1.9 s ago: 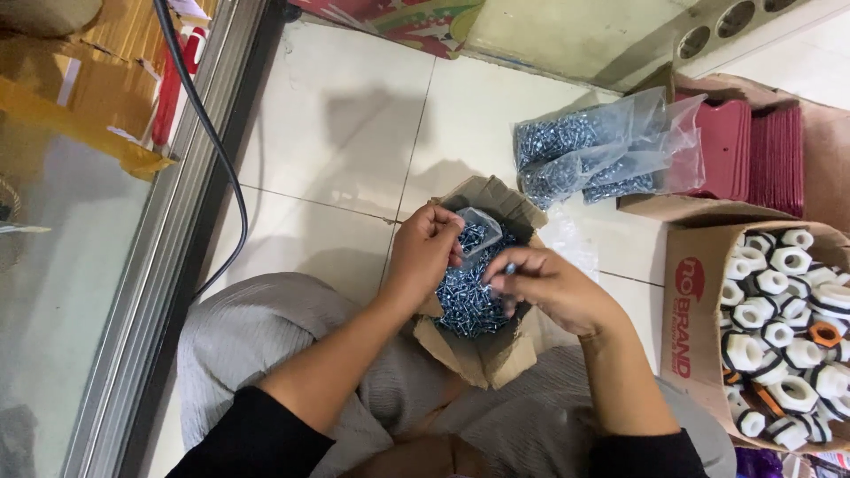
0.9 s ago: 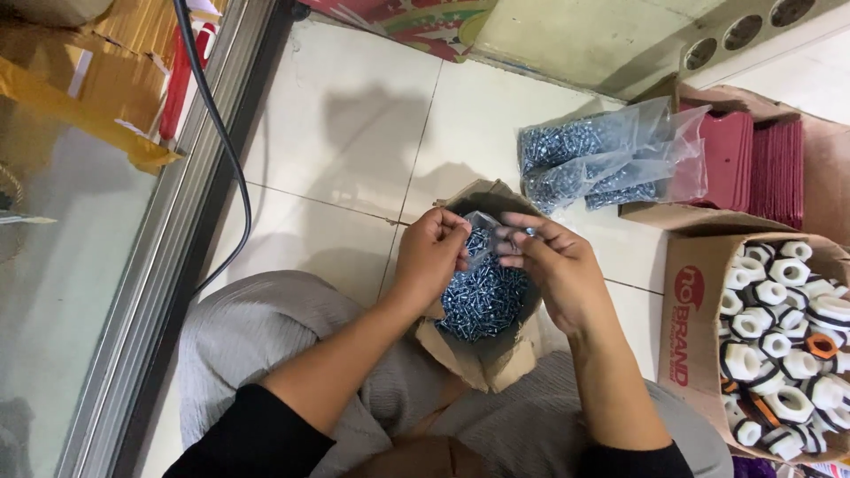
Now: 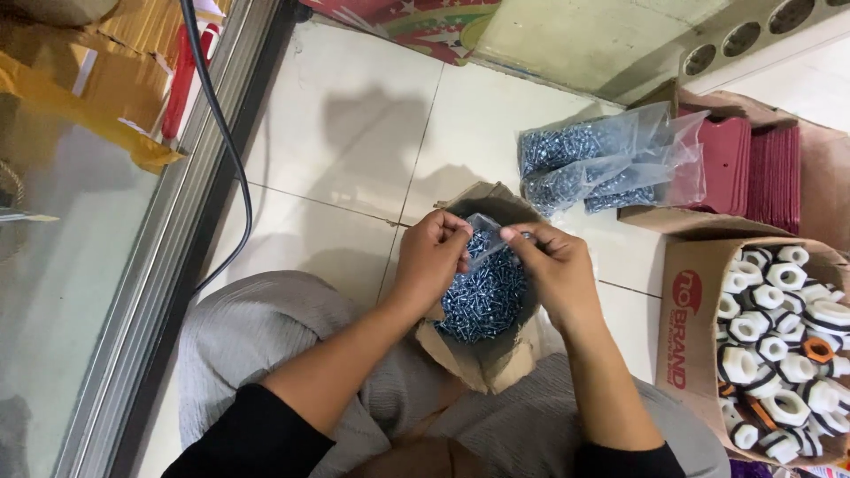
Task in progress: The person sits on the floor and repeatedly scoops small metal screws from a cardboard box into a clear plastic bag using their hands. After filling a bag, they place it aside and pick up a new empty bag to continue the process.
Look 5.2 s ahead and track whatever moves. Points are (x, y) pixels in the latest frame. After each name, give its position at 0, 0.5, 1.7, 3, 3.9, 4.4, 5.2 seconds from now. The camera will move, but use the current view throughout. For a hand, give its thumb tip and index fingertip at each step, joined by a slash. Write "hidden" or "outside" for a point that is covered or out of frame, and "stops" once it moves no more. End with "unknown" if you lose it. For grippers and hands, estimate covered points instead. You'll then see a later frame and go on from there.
handful of small metal screws: hidden hidden hidden hidden (515, 267) (525, 233) (515, 233)
right hand: (505, 232)/(505, 229) (491, 230)/(490, 228) (514, 266)/(510, 261) (461, 315)/(465, 329) (524, 273)/(509, 259) (517, 231)/(516, 219) (515, 238)/(511, 215)

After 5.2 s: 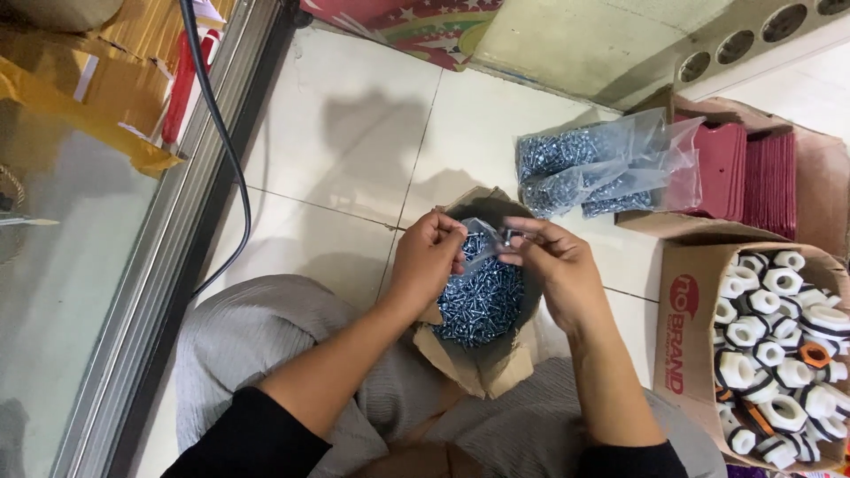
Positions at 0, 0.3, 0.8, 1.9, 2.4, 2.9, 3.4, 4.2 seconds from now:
handful of small metal screws: hidden hidden hidden hidden hidden (462, 320) (499, 291) (515, 238)
right hand: (512, 243)/(507, 220) (505, 238)/(503, 215) (512, 236)/(500, 214) (473, 316)/(473, 320) (465, 343)/(470, 339) (456, 340)/(450, 319) (501, 293)/(490, 282) (491, 230)/(495, 224)

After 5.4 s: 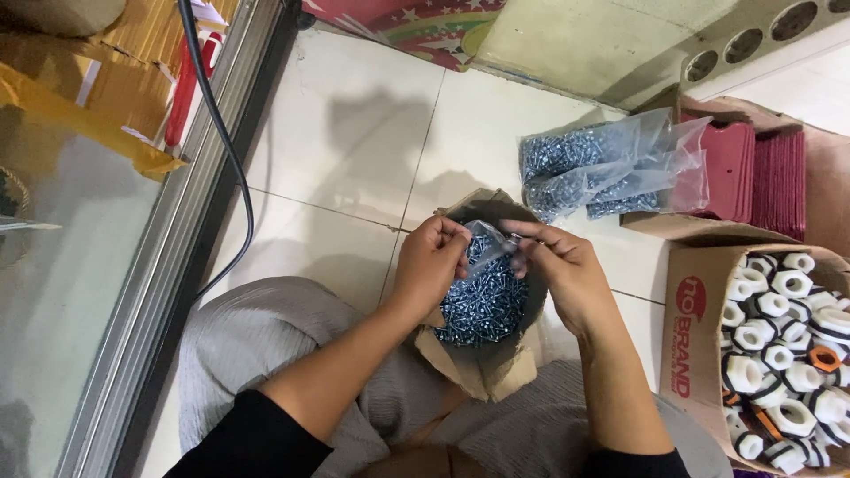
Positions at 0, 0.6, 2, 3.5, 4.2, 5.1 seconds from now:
handful of small metal screws: hidden hidden hidden (475, 324) (504, 264) (506, 244)
right hand: (523, 240)/(508, 225) (500, 236)/(494, 224) (497, 280)/(492, 266) (468, 327)/(460, 318) (507, 259)/(494, 246) (506, 237)/(498, 223)

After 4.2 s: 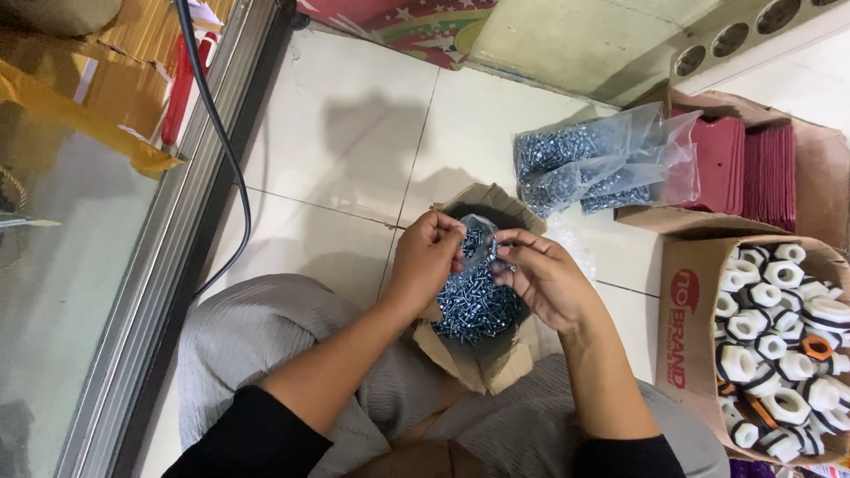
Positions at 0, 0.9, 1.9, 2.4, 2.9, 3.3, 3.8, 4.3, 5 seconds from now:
handful of small metal screws: (499, 258) (500, 237) (521, 243) (522, 242) (511, 241) (538, 239) (517, 246) (508, 237) hidden
right hand: (502, 252)/(489, 239) (501, 230)/(493, 217) (495, 238)/(494, 224) (517, 253)/(502, 217) (497, 230)/(487, 210) (529, 259)/(523, 207) (488, 240)/(488, 225) (510, 240)/(495, 213) (457, 330)/(450, 312)

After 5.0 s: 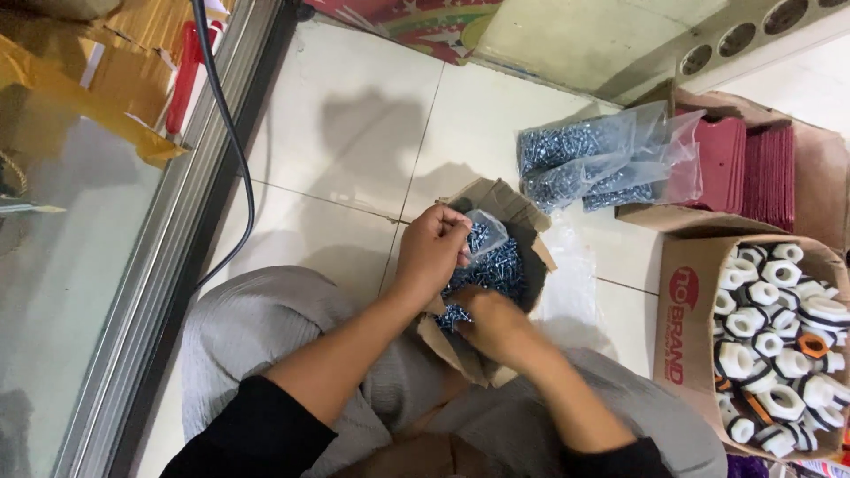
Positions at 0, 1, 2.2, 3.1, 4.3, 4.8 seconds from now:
handful of small metal screws: hidden hidden (524, 231) (505, 227) hidden hidden
right hand: (460, 324)/(452, 306) (457, 327)/(462, 325) (524, 235)/(511, 212) (500, 230)/(485, 210) (464, 314)/(464, 312) (467, 332)/(473, 324)

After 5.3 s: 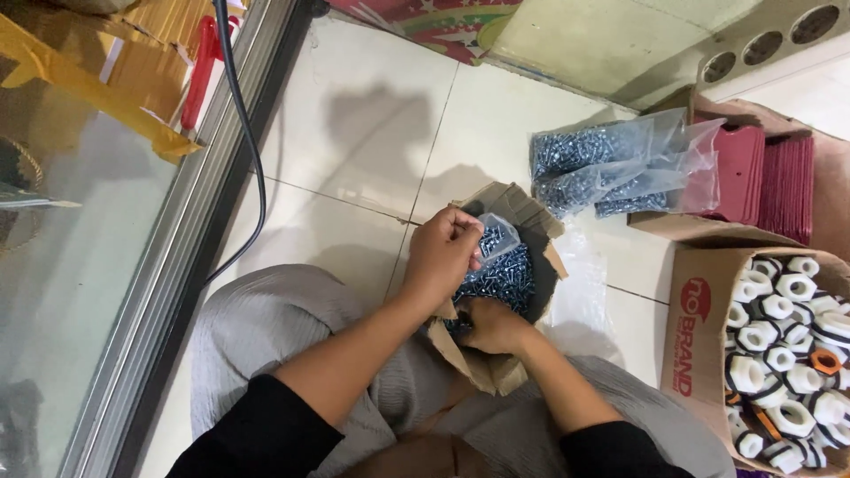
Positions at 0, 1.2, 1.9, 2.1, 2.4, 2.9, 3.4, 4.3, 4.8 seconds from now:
handful of small metal screws: (462, 320) (523, 282) (528, 273) (525, 279) (533, 273) (508, 280) (518, 255) (519, 262) (530, 236)
right hand: (455, 337)/(454, 318) (511, 268)/(496, 271) (525, 242)/(498, 237) (514, 252)/(492, 245) (532, 247)/(512, 230) (510, 298)/(498, 269) (505, 256)/(500, 248) (522, 240)/(509, 259) (502, 219)/(496, 222)

